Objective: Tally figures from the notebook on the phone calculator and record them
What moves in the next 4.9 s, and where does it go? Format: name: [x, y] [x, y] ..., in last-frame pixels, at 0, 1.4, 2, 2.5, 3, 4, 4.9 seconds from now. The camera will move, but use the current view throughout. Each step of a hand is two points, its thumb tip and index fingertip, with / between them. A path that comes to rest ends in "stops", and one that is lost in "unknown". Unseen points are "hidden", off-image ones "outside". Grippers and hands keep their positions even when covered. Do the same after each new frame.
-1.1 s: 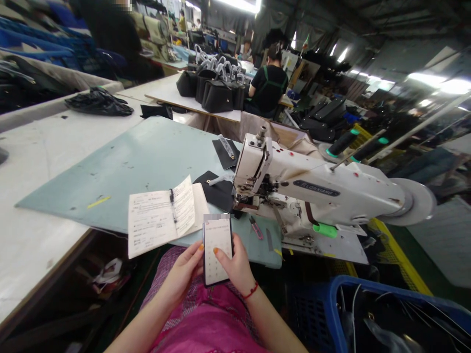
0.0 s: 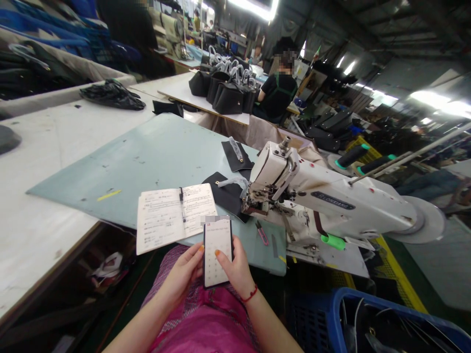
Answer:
black smartphone with calculator screen: [218, 252] [217, 257] [221, 257] [233, 259] [227, 255] [232, 257] [249, 246]
left hand: [207, 249]/[210, 240] [207, 254]/[210, 246] [211, 253]/[215, 246] [223, 250]/[229, 245] [219, 252]/[220, 246] [207, 254]/[209, 252] [201, 243]/[205, 228]
right hand: [218, 252]/[224, 236] [213, 277]/[225, 245] [221, 272]/[229, 246] [238, 273]/[241, 247] [237, 270]/[235, 244] [249, 258]/[240, 254] [259, 251]/[256, 245]

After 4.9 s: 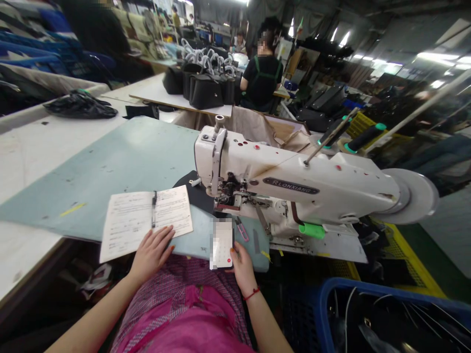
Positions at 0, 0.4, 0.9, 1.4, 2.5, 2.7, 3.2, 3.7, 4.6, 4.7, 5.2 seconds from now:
black smartphone with calculator screen: [223, 244] [224, 244] [222, 245] [221, 244] [220, 247] [220, 245] [219, 244] [219, 242] [213, 244] [209, 243] [185, 230]
left hand: [173, 247]/[176, 231] [168, 249]/[172, 233] [166, 254]/[163, 239] [160, 260]/[163, 242] [156, 260]/[161, 242] [157, 259]/[162, 241] [156, 257]/[160, 242] [156, 259]/[160, 243] [158, 259]/[162, 241] [157, 260]/[162, 241] [140, 246]/[144, 230]
right hand: [233, 249]/[233, 242] [223, 273]/[233, 245] [216, 269]/[233, 244] [213, 272]/[233, 246] [214, 271]/[233, 247] [214, 269]/[233, 246] [211, 269]/[232, 245] [212, 268]/[231, 244] [207, 269]/[224, 244] [203, 268]/[220, 243] [179, 254]/[194, 227]

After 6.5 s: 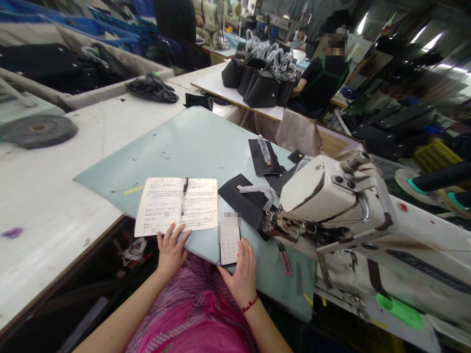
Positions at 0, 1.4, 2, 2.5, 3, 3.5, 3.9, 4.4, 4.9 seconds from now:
right hand: [220, 265]/[241, 241] [222, 268]/[241, 242] [222, 268]/[241, 242] [229, 255]/[234, 236] [227, 253]/[227, 241] stops

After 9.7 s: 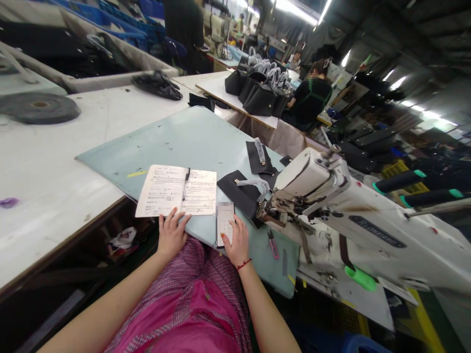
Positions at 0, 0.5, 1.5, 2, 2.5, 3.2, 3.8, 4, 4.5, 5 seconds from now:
left hand: [185, 228]/[190, 216] [186, 228]/[190, 215] [182, 232]/[190, 216] [186, 229]/[190, 216] [188, 229]/[190, 216] [188, 231]/[192, 215] [189, 225]/[192, 215] [189, 225]/[193, 214] [192, 231]/[198, 216] [196, 231]/[201, 217]
right hand: [224, 235]/[229, 222] [224, 235]/[227, 225] [224, 235]/[223, 228] [225, 234]/[226, 223] [226, 234]/[227, 223] [227, 232]/[229, 222] [228, 232]/[230, 220] [229, 231]/[231, 220] [229, 231]/[230, 221] [232, 241]/[234, 229]

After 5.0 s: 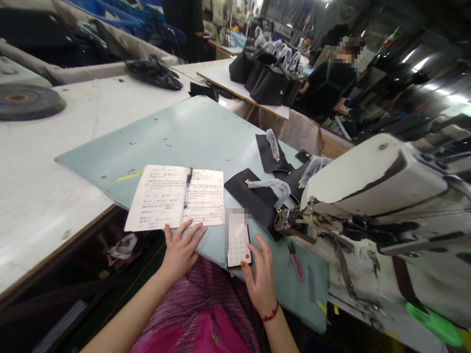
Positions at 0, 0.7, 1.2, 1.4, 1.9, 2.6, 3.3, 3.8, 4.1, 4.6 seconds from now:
right hand: [245, 262]/[247, 245] [243, 264]/[245, 251] [243, 264]/[245, 251] [246, 265]/[246, 253] [247, 262]/[249, 249] [248, 263]/[246, 251] [237, 269]/[236, 253] [233, 268]/[233, 252] [238, 263]/[241, 247] [234, 259]/[235, 243]

